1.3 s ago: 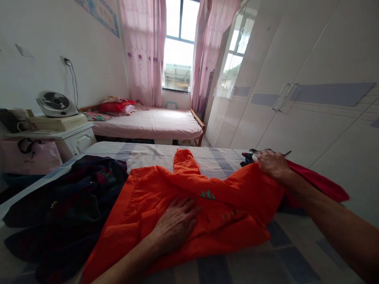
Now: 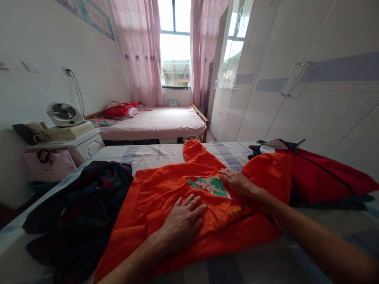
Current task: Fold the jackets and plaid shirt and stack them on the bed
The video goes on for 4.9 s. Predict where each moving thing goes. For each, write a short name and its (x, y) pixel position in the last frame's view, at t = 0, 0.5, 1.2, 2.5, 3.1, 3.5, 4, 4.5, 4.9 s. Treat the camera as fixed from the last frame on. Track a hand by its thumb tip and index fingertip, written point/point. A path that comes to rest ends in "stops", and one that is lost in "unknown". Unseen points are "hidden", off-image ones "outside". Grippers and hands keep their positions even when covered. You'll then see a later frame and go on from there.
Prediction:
orange jacket: (198, 205) (198, 208) (200, 206) (202, 217) (203, 223) (195, 217) stops
left hand: (202, 218)/(207, 207) (165, 179)/(166, 174) (147, 173)/(148, 173) (149, 209)/(153, 199) (190, 207)/(192, 202) (160, 205)/(163, 187) (182, 222)/(187, 204) (169, 213)/(179, 210) (192, 219)/(193, 200)
right hand: (219, 178)/(216, 173) (208, 163)/(206, 161) (201, 147)/(200, 146) (242, 199)/(232, 191) (237, 197)/(218, 182) (227, 174)/(223, 175) (219, 169)/(220, 173) (226, 176)/(221, 174) (251, 177)/(251, 164)

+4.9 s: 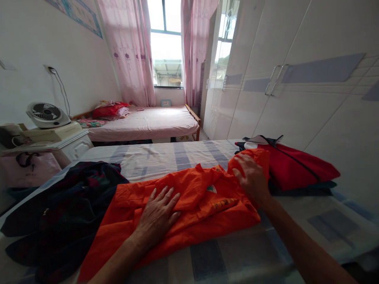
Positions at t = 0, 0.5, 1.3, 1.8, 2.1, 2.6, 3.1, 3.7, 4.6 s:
orange jacket: (184, 209) (184, 212) (177, 213) (178, 212) (182, 211) (197, 214) (166, 219) (169, 216) (172, 206)
left hand: (179, 211)/(181, 194) (178, 211)/(181, 194) (203, 215)/(205, 198) (203, 217)/(204, 200) (204, 211)/(201, 200) (215, 216)/(222, 199) outside/(149, 277) (137, 204)/(137, 196) (203, 247)/(207, 219)
right hand: (233, 170)/(234, 158) (257, 164)/(256, 160) (233, 210)/(228, 198) (228, 186)/(233, 172) (230, 188)/(224, 190) (214, 187)/(211, 184) (135, 222)/(138, 205) (192, 181)/(192, 185) (189, 182)/(185, 174)

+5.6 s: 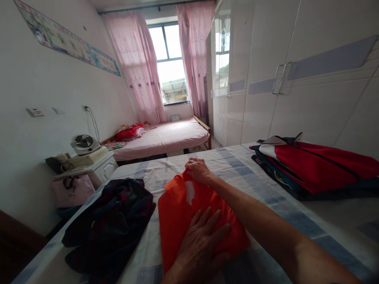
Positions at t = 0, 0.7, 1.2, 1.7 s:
left hand: (231, 257)/(232, 226) (232, 257)/(231, 225) (231, 255)/(233, 223) (222, 247)/(229, 225)
right hand: (187, 176)/(185, 176) (187, 188)/(182, 187) (200, 199)/(194, 190) (208, 192)/(208, 184)

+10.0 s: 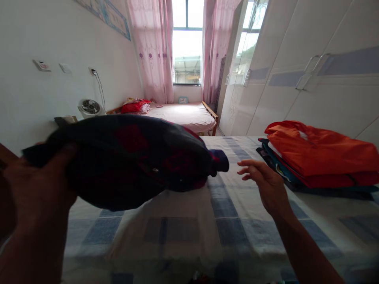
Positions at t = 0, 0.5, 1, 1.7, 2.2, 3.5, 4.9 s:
dark plaid shirt: hidden (124, 183) (169, 172) (192, 197) (182, 154) (182, 183) (182, 183)
right hand: (249, 168)/(241, 164) (195, 178)/(190, 165) (262, 140)/(258, 134) (251, 180)/(253, 180) (233, 134)/(232, 130) unknown

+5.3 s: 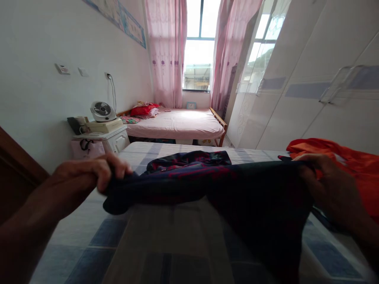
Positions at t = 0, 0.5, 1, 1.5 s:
dark plaid shirt: (213, 185) (194, 226) (191, 217) (196, 214)
left hand: (122, 167)/(128, 168) (137, 188)/(132, 183) (127, 171)/(129, 167) (146, 172)/(145, 177)
right hand: (295, 168)/(291, 165) (266, 200)/(261, 196) (254, 174)/(252, 176) (248, 169)/(249, 168)

